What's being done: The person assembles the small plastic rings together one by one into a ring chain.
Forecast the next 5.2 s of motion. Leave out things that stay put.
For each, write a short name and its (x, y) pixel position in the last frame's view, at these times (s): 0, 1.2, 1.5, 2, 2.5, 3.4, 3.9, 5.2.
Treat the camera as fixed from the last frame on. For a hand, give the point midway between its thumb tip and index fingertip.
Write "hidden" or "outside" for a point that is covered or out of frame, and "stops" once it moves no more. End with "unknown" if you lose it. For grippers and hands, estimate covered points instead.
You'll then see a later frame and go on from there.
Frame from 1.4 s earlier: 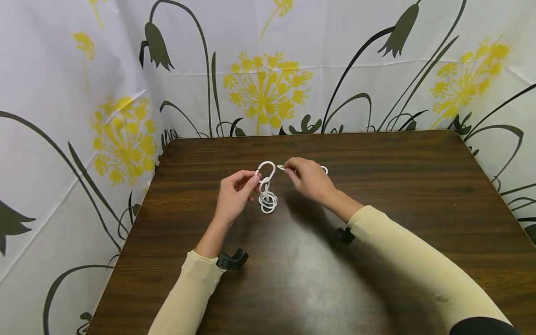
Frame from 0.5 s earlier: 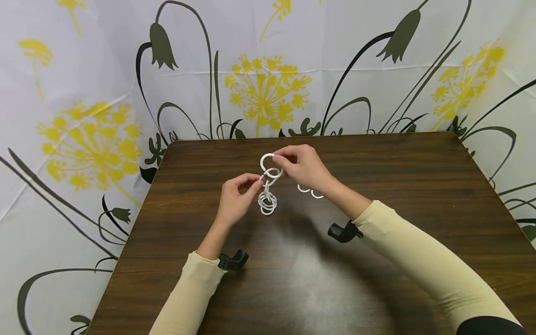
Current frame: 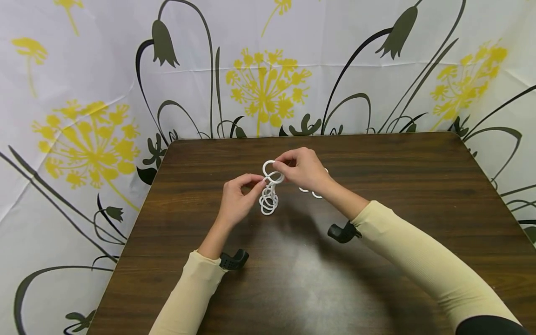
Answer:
white plastic ring: (306, 187) (306, 187) (306, 187) (306, 187) (306, 187) (306, 186) (308, 189) (272, 157)
left hand: (256, 181) (253, 178) (254, 181) (251, 172) stops
right hand: (264, 167) (267, 158) (265, 161) (263, 166) (271, 171) (295, 181) (297, 184) (264, 154)

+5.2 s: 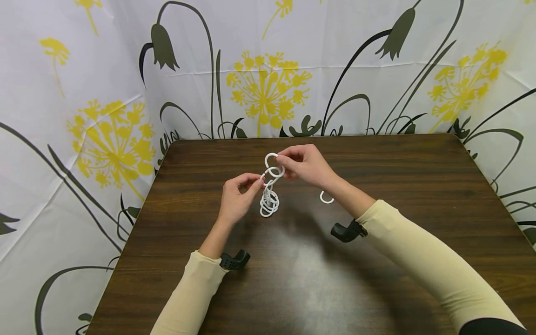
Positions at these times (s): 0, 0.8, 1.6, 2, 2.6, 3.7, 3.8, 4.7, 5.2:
white plastic ring: (327, 196) (327, 196) (327, 196) (327, 196) (327, 196) (329, 195) (327, 195) (312, 176) (283, 157)
right hand: (266, 161) (265, 167) (268, 165) (268, 165) (267, 170) (314, 195) (313, 194) (298, 174) (275, 155)

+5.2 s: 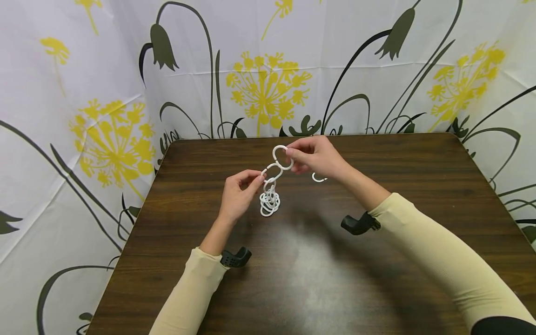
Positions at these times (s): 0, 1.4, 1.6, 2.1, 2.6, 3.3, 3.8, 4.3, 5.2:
white plastic ring: (283, 157) (280, 157) (277, 157) (274, 160) (273, 164) (274, 166) (275, 167) (275, 169) (277, 171)
white plastic ring: (320, 176) (320, 176) (320, 176) (320, 176) (320, 176) (320, 179) (322, 184) (307, 157) (280, 159)
right hand: (275, 155) (272, 156) (271, 157) (270, 162) (289, 165) (309, 174) (312, 177) (296, 157) (271, 155)

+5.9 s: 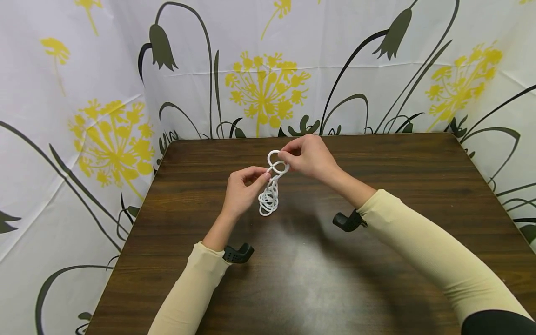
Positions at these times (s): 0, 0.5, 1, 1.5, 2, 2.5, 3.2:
white plastic ring chain: (269, 196) (269, 196) (275, 199) (278, 202) (286, 203) stops
white plastic ring: (278, 171) (278, 173) (294, 173) (315, 179) (341, 190) (344, 197) (342, 200)
white plastic ring: (278, 162) (282, 160) (296, 159) (321, 166) (351, 180) (357, 194) (355, 197)
left hand: (260, 174) (260, 175) (255, 201) (248, 218) (230, 217) (223, 212) (233, 212)
right hand: (269, 157) (273, 156) (288, 156) (313, 163) (343, 177) (350, 191) (347, 195)

